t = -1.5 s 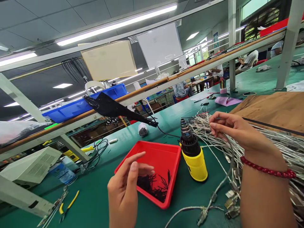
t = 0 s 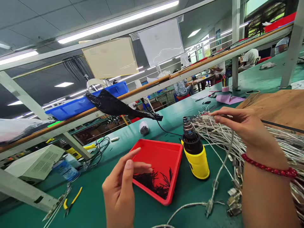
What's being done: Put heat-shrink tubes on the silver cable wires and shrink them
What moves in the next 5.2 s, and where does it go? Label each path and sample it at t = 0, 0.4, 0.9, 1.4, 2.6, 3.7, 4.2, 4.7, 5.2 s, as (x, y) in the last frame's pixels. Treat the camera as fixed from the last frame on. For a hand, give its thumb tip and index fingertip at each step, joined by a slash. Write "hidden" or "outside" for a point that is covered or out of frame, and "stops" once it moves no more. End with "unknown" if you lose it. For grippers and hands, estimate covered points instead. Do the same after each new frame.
silver braided cable: (227, 156) (230, 159) (228, 159) (227, 160) (226, 163) (234, 162) (235, 162) (234, 158) (234, 157)
left hand: (131, 159)/(139, 151) (129, 159)/(132, 146) (126, 159)/(126, 144) (126, 158)/(125, 144) (129, 157)/(128, 143) (132, 156)/(132, 143) (133, 156)/(132, 142) (132, 156)/(130, 142) (131, 156)/(128, 142)
right hand: (212, 117)/(210, 115) (212, 117)/(209, 115) (207, 116)/(203, 113) (204, 116)/(200, 113) (200, 118)/(197, 118) (210, 115)/(207, 116) (213, 113)/(211, 116) stops

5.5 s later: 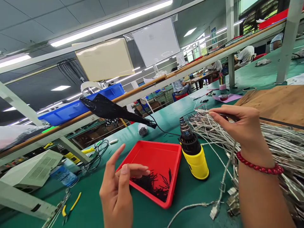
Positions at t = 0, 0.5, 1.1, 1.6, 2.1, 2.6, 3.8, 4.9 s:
silver braided cable: (230, 159) (223, 157) (221, 157) (220, 157) (218, 157) (220, 159) (225, 164) (150, 189)
left hand: (126, 162)/(123, 147) (126, 162)/(119, 146) (123, 162)/(118, 146) (123, 163)/(117, 146) (123, 163)/(116, 146) (124, 163)/(116, 146) (125, 162)/(116, 146) (134, 186)/(143, 158)
right hand: (210, 113)/(207, 113) (205, 117)/(202, 115) (201, 119)/(200, 117) (199, 119)/(198, 118) (197, 119)/(195, 117) (197, 121)/(194, 121) (199, 116)/(196, 119) (139, 167)/(142, 174)

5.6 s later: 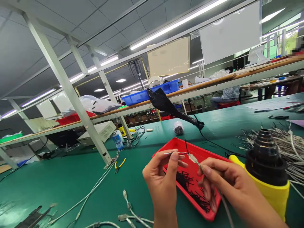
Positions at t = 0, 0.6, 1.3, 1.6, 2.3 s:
silver braided cable: (224, 203) (243, 205) (225, 207) (225, 211) (230, 207)
left hand: (176, 151)/(177, 153) (178, 148)/(175, 142) (184, 169)/(185, 174) (176, 164)/(179, 175) (188, 177)/(184, 170)
right hand: (199, 166)/(196, 180) (213, 161)/(208, 175) (195, 176)/(198, 201) (193, 178)/(195, 202) (196, 171)/(202, 194)

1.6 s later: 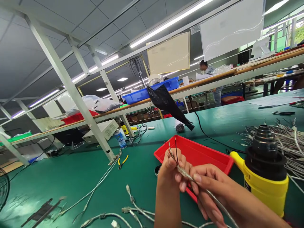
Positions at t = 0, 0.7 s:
silver braided cable: (219, 203) (223, 199)
left hand: (172, 159)/(177, 170) (183, 170)/(181, 165)
right hand: (189, 172)/(192, 194) (193, 166)/(198, 187)

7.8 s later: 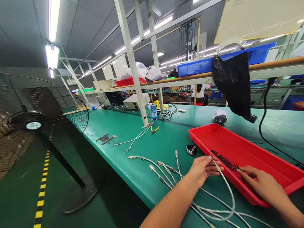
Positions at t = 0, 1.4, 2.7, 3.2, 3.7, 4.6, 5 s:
silver braided cable: (231, 193) (230, 204) (233, 201) (235, 212) stops
small black heat-shrink tube: hidden (233, 163) hidden hidden (240, 167) (241, 170) (240, 170)
left hand: (212, 155)/(217, 161) (230, 167)/(238, 173) (247, 198)/(223, 163) (243, 177)/(242, 188) (241, 174)/(248, 188) (240, 175)/(248, 189) (239, 175)/(249, 190)

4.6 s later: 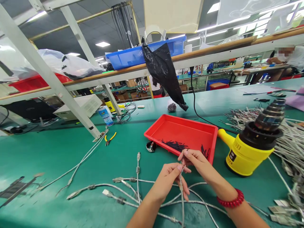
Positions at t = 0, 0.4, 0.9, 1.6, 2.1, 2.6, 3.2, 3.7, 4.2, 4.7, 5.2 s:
silver braided cable: (183, 204) (183, 204) (183, 206) (189, 214) (181, 209) (178, 206) (180, 206) (178, 207) (178, 208) (177, 207) (176, 202)
small black heat-shrink tube: (183, 158) (182, 158) (183, 159) (182, 157) (181, 156) (180, 151) (181, 155) (180, 155) (180, 155) (180, 155) (178, 150)
left hand: (183, 164)/(191, 171) (182, 164)/(191, 173) (182, 163)/(191, 172) (201, 196)/(198, 194) (191, 177)/(197, 184) (187, 168)/(186, 173) (189, 171)/(189, 178) (187, 169)/(189, 175) (187, 170)/(187, 177) (185, 170)/(186, 177) (182, 167)/(185, 174)
right hand: (182, 151)/(179, 162) (181, 152)/(179, 162) (180, 155)/(180, 164) (178, 159)/(179, 167) (182, 155)/(179, 167) (184, 151)/(179, 148) (179, 156)/(181, 158) (179, 157)/(181, 158) (179, 156)/(181, 158) (180, 156)/(181, 159) (180, 155)/(176, 157)

